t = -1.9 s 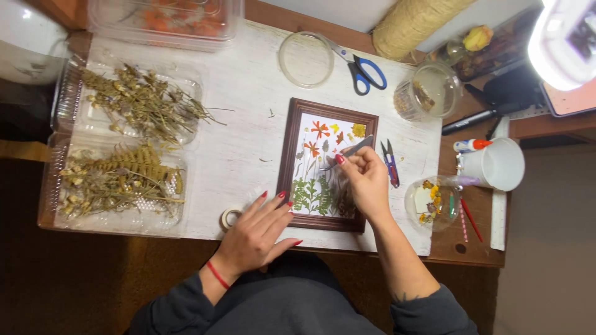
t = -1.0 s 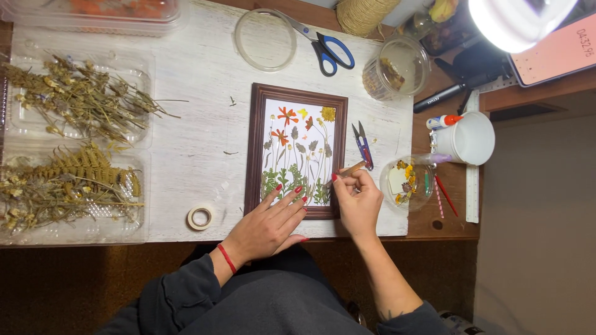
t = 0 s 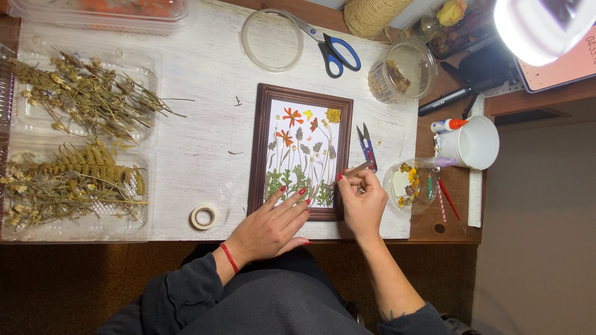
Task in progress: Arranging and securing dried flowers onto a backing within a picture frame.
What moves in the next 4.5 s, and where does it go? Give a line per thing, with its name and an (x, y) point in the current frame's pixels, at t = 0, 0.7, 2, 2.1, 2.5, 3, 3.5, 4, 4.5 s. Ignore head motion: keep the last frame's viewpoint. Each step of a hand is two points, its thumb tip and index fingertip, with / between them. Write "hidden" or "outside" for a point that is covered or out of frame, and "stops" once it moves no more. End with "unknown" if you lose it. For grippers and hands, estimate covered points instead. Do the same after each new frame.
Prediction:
metal tweezers: (354, 171) (351, 172) (343, 164) (346, 163) (350, 164) (347, 165) (347, 164) (349, 165) (343, 169)

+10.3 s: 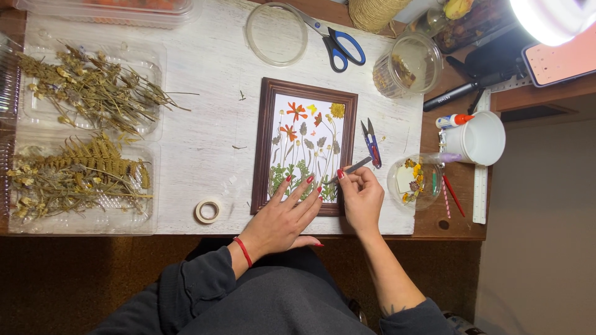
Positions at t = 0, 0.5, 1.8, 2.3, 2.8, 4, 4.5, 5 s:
metal tweezers: (353, 168) (361, 180) (351, 160) (349, 159) (350, 163) (353, 166) (361, 167) (372, 168)
left hand: (320, 245)/(316, 198) (318, 246)/(317, 199) (311, 247)/(310, 206) (310, 248)/(308, 207) (310, 247)/(309, 206) (317, 248)/(314, 199) (317, 248)/(314, 200) (301, 263)/(305, 219)
right hand: (342, 173)/(343, 173) (356, 181)/(350, 181) (339, 170)/(344, 163) (337, 167)/(341, 163) (338, 169)/(341, 167) (339, 171)/(343, 170) (347, 171)/(351, 168) (362, 171)/(366, 168)

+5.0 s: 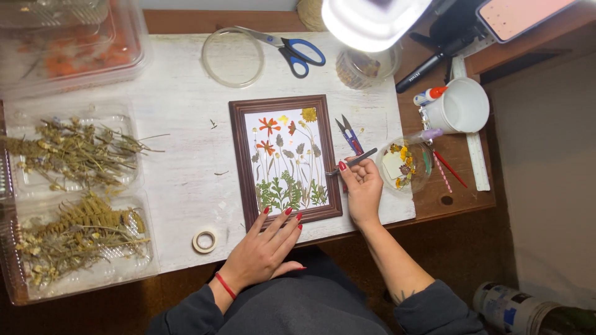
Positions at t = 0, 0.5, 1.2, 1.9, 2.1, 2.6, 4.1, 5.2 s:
metal tweezers: (354, 162) (361, 168) (364, 170) (362, 170) (364, 167) (357, 180) (353, 198) (353, 198)
roll of white tape: (204, 242) (204, 242) (204, 242) (214, 237) (216, 235) (202, 234) (286, 321) (281, 311)
left hand: (303, 270)/(297, 227) (306, 265)/(303, 226) (301, 267)/(298, 228) (236, 244)/(223, 218) (231, 246)/(217, 221) (209, 257)/(190, 234) outside outside
right hand: (344, 167)/(348, 163) (350, 173)/(352, 170) (351, 174)/(354, 171) (351, 175)/(353, 170) (354, 174)/(354, 166) (355, 190)/(363, 176) outside (361, 205)/(359, 197)

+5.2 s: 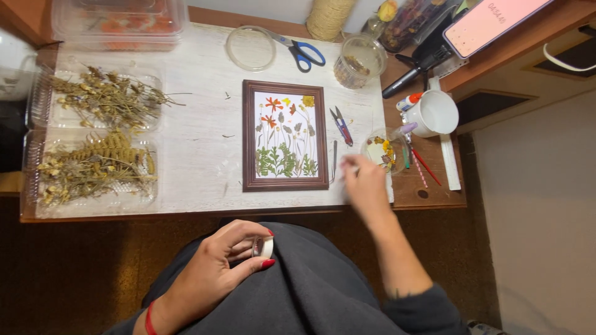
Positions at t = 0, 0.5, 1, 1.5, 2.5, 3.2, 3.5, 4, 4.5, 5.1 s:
roll of white tape: (264, 248) (252, 250) (251, 248) (242, 239) (248, 231) (257, 234) (253, 234) (249, 232) hidden hidden
red and blue thread snips: (342, 127) (342, 118) (342, 121) (357, 111) (277, 216) (273, 220) (269, 222) (260, 221) (340, 109) (337, 110)
left hand: (266, 262)/(268, 240) (255, 262)/(256, 238) (257, 261)/(260, 238) (246, 249)/(250, 226) (249, 242)/(251, 219) (257, 245)/(260, 221) (254, 243)/(256, 220) (250, 241)/(253, 217) (209, 195)/(211, 176) (218, 184)/(218, 164)
right hand: (341, 164)/(340, 160) (346, 124)/(350, 115) (345, 132)/(347, 124) (360, 115)/(358, 105) (285, 214)/(283, 216) (271, 229)/(279, 220) (267, 231)/(278, 220) (264, 227)/(275, 219) (339, 120)/(342, 108) (340, 120)/(346, 112)

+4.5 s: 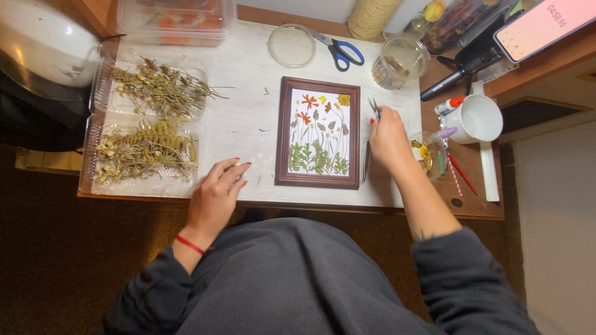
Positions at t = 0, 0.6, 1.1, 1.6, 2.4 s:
left hand: (246, 184)/(249, 167) (255, 174)/(257, 155) (260, 162)/(283, 149) (255, 165)/(278, 157) (261, 164)/(283, 158)
right hand: (374, 122)/(378, 110) (374, 122)/(381, 115) (299, 159)/(281, 163) (298, 161)/(284, 160) (298, 159)/(291, 157)

